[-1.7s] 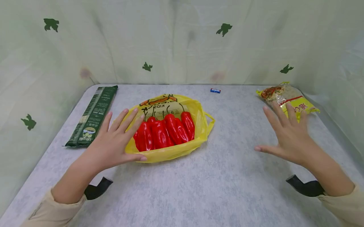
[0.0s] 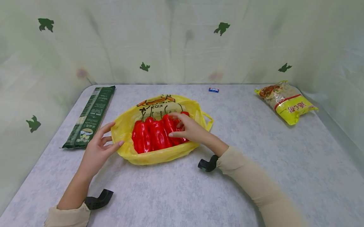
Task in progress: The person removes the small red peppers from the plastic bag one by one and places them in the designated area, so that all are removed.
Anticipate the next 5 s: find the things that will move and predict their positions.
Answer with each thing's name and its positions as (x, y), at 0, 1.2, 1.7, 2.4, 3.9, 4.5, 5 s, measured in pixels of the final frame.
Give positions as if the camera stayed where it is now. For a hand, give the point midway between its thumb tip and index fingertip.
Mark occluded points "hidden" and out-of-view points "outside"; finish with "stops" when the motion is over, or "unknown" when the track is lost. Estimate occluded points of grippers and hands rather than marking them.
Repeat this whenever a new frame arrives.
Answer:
small red pepper: (171, 129) (170, 129) (196, 112) (231, 121) (230, 125) stops
right hand: (164, 125) (159, 124) (192, 105) (227, 110) (216, 107) (173, 117) (158, 126)

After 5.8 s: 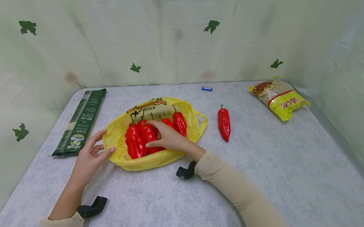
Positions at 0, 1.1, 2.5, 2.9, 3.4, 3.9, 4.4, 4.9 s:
small red pepper: (150, 137) (178, 120) (238, 125) stops
right hand: (140, 133) (172, 112) (231, 114) (231, 114) (224, 107) (170, 118) (139, 132) (130, 138)

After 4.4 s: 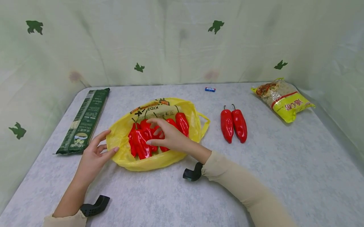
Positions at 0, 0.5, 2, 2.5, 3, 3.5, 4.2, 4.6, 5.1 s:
small red pepper: (141, 144) (142, 143) (228, 112) (251, 118) (251, 125) (254, 125) stops
right hand: (142, 132) (132, 137) (224, 103) (246, 107) (244, 115) (242, 105) (179, 114) (179, 115) (179, 119)

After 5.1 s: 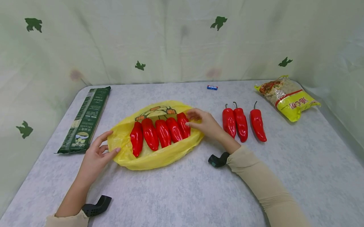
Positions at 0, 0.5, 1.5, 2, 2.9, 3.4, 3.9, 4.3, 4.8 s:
small red pepper: (184, 125) (184, 125) (181, 131) (177, 128) (175, 124) (185, 131) (248, 119) (271, 120) (260, 125)
right hand: (181, 119) (176, 124) (172, 136) (170, 131) (170, 123) (181, 130) (247, 117) (268, 117) (256, 122)

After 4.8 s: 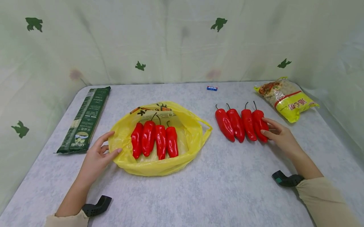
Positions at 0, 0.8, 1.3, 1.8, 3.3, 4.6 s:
small red pepper: (172, 142) (172, 142) (172, 142) (172, 142) (172, 142) (183, 132)
right hand: (256, 123) (221, 117) (176, 131) (168, 135) (160, 141) (179, 130)

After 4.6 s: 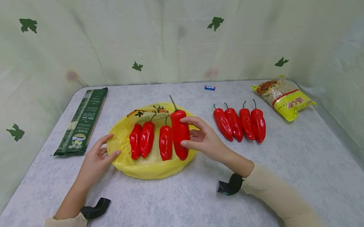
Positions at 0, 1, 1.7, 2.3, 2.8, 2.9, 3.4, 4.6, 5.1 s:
small red pepper: (180, 134) (241, 162) (237, 160) (237, 146) stops
right hand: (176, 131) (234, 153) (231, 152) (215, 136) (167, 136) (164, 136) (158, 136) (154, 137) (154, 135)

